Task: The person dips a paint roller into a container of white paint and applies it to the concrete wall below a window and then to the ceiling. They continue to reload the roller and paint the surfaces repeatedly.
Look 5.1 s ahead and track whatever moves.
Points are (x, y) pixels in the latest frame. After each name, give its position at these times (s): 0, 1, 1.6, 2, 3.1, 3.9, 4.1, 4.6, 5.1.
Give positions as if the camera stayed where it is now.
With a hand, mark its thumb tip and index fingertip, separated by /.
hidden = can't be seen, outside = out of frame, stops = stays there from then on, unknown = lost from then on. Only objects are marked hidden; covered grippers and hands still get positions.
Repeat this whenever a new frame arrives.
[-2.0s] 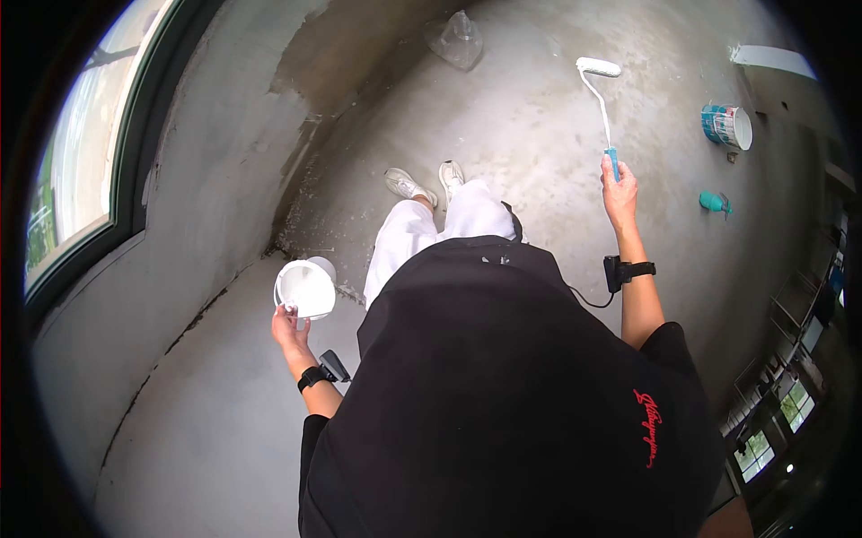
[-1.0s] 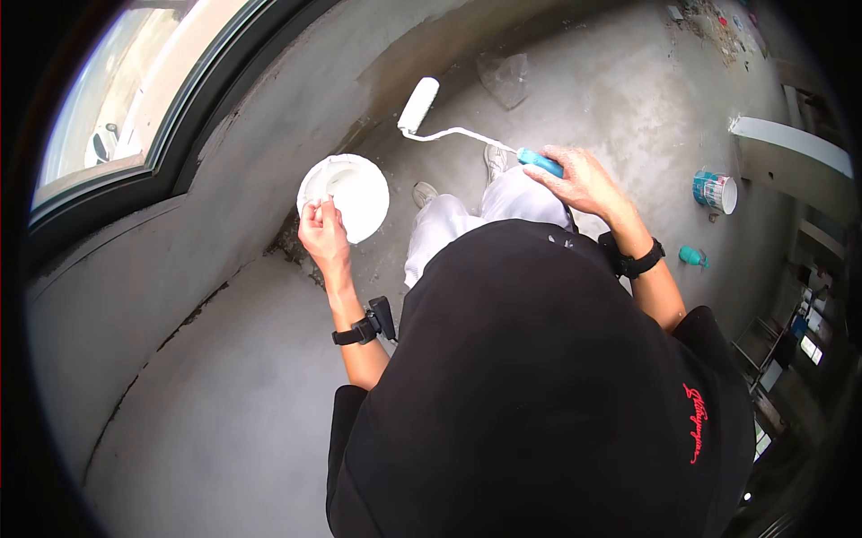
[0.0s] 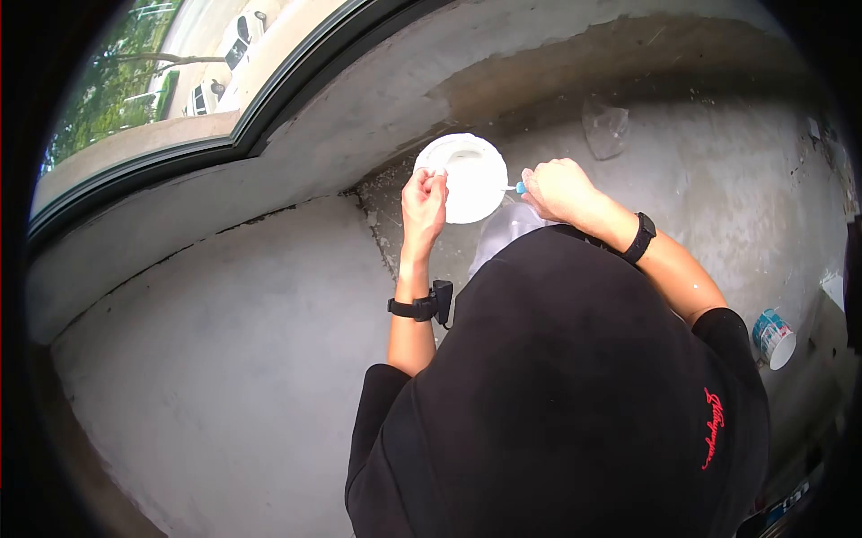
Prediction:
small white paint bucket: (461, 178) (467, 191) (488, 183) (498, 174) (482, 170) (474, 176) (475, 176) (467, 180) (457, 184)
paint roller with blue handle: (501, 188) (497, 196) (516, 177) (531, 167) (521, 178) (508, 185) stops
left hand: (442, 171)/(442, 183) (446, 175)/(454, 186) (454, 169)/(461, 180) (466, 167)/(472, 178) (463, 160)/(468, 170) (457, 166)/(463, 174) (456, 167)/(463, 175) (447, 166)/(454, 173) (431, 169)/(437, 173)
right hand: (529, 196)/(538, 186) (522, 201)/(525, 191) (538, 183)/(538, 181) (557, 176)/(559, 174) (543, 181)/(547, 173) (527, 189)/(531, 180) (533, 187)/(539, 178) (553, 191)/(556, 181) (556, 194)/(559, 181)

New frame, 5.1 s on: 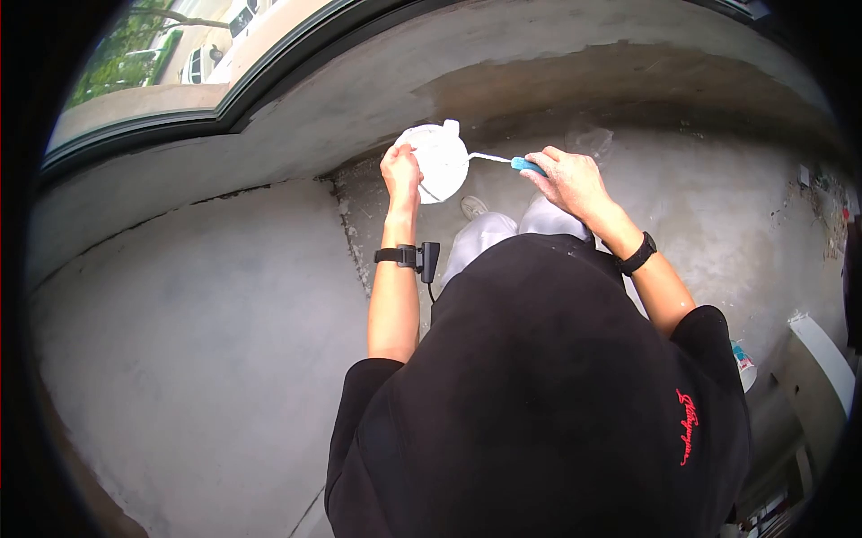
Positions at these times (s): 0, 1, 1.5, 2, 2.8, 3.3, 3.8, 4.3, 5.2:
small white paint bucket: (431, 164) (411, 187) (401, 195) (393, 210) (398, 200) (395, 200) (398, 221) (405, 233) (416, 247)
paint roller with blue handle: (482, 156) (497, 96) (488, 79) (477, 79) (483, 58) (472, 65) (467, 56) (462, 60) (506, 69)
left hand: (407, 146)/(412, 150) (387, 179)/(394, 181) (386, 191)/(391, 196) (378, 208)/(383, 212) (382, 200)/(386, 204) (381, 203)/(388, 207) (382, 220)/(389, 224) (388, 237)/(394, 241) (403, 251)/(410, 254)
right hand: (529, 173)/(533, 163) (514, 115)/(526, 117) (503, 94)/(509, 101) (488, 93)/(495, 99) (496, 74)/(504, 79) (481, 74)/(490, 78) (477, 64)/(487, 69) (473, 70)/(484, 73) (530, 80)/(535, 77)

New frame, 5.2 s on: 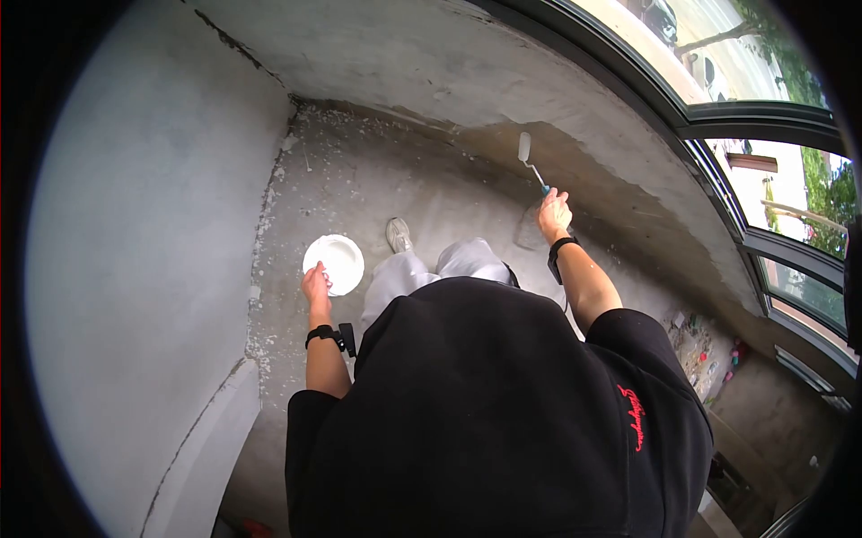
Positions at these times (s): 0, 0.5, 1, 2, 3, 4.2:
small white paint bucket: (334, 265) (327, 267) (339, 282) (315, 299) (306, 260) (317, 262)
paint roller with blue handle: (536, 171) (546, 172) (554, 162) (507, 140) (452, 85) (462, 78)
left hand: (319, 262)/(325, 268) (312, 264)/(317, 270) (316, 284)/(322, 291) (290, 302)/(298, 306) (291, 266)/(298, 269) (305, 266)/(313, 268)
right hand: (545, 198)/(551, 198) (542, 199)/(549, 207) (557, 194)/(562, 198) (493, 169)/(500, 174) (456, 104)/(464, 109) (467, 91)/(479, 102)

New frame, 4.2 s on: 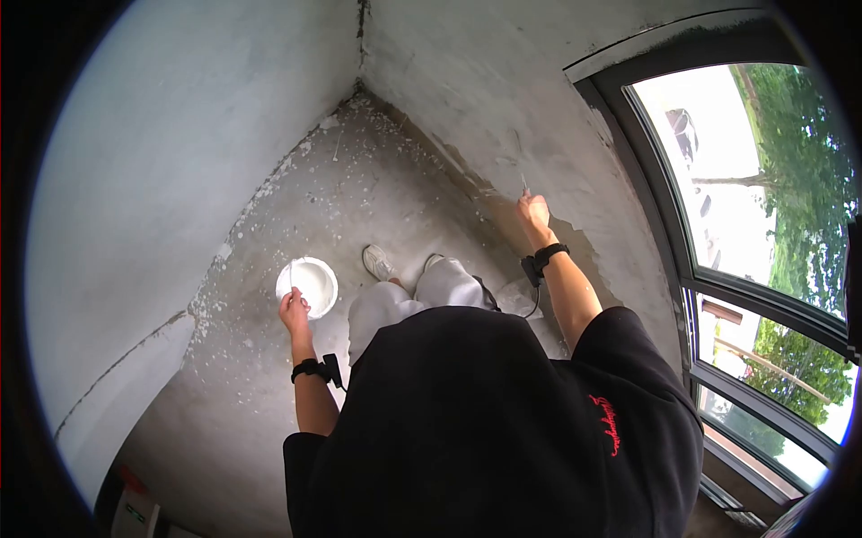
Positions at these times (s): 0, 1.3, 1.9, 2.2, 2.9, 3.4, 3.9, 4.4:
small white paint bucket: (307, 288) (309, 289) (320, 275) (326, 266) (358, 259) (372, 269) (380, 271) (406, 277)
paint roller with blue handle: (523, 175) (526, 180) (564, 215) (545, 229) (535, 216) (535, 198) (570, 256) (605, 312)
left hand: (294, 287)/(300, 292) (298, 290)/(305, 297) (309, 271)/(313, 279) (322, 259)/(322, 268) (345, 251)/(344, 260) (353, 261)/(353, 270) (364, 258)/(363, 267) (388, 264)/(386, 274)
right hand: (522, 191)/(525, 204) (522, 196)/(529, 208) (564, 236)/(560, 254) (547, 254)/(544, 274) (535, 239)/(537, 249) (525, 221)/(526, 230) (557, 280)/(553, 289) (587, 328)/(578, 336)

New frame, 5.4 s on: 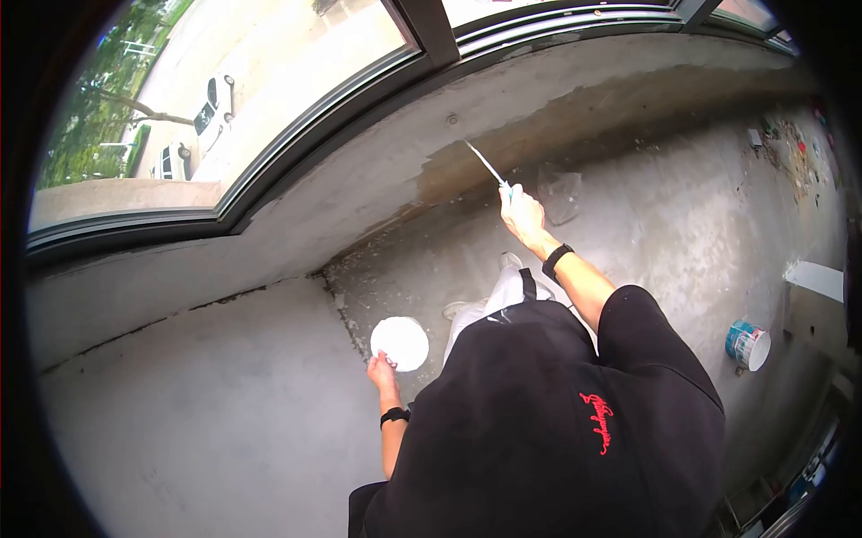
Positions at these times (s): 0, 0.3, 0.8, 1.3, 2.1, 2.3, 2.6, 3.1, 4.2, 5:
paint roller with blue handle: (483, 160) (473, 162) (543, 136) (449, 171) (484, 154) (450, 168) (491, 153) (465, 164) (486, 159) (474, 164)
right hand: (503, 191)/(516, 198) (499, 191)/(513, 196) (555, 168)/(562, 177) (478, 195)/(491, 197) (510, 186)/(519, 192) (482, 193)/(493, 197) (516, 182)/(526, 187) (496, 190)/(507, 191) (510, 193)/(522, 197) (496, 193)/(507, 201)

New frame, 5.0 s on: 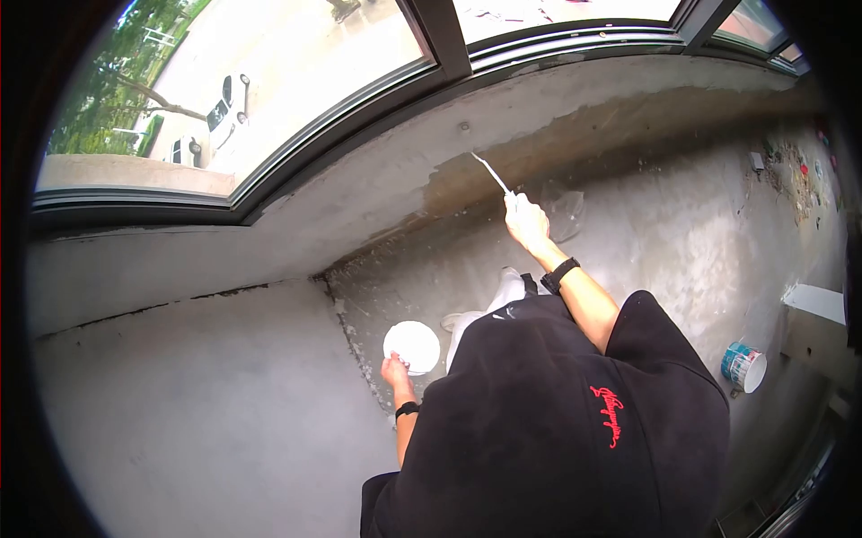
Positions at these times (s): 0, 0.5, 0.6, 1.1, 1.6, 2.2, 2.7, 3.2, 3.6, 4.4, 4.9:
small white paint bucket: (412, 348) (409, 353) (409, 355) (404, 353) (403, 346) (401, 351) (406, 349) (401, 343) (402, 350) (369, 372) (348, 375)
paint roller with blue handle: (490, 169) (485, 168) (453, 180) (484, 165) (548, 141) (583, 120) (542, 131) (508, 149) (462, 167) (364, 209) (316, 236)
left hand: (391, 351)/(398, 356) (390, 359)/(397, 363) (391, 358)/(396, 363) (386, 358)/(391, 363) (385, 351)/(390, 356) (385, 355)/(387, 359) (386, 353)/(391, 356) (383, 351)/(389, 356) (384, 355)/(389, 361) (351, 375)/(359, 378) (329, 373)/(337, 374)
right hand: (510, 198)/(519, 207) (504, 198)/(515, 205) (482, 202)/(493, 208) (504, 194)/(511, 197) (562, 175)/(568, 182) (580, 151)/(581, 162) (549, 173)/(552, 177) (524, 190)/(527, 196) (487, 202)/(492, 204) (388, 222)/(403, 217) (335, 251)/(353, 244)

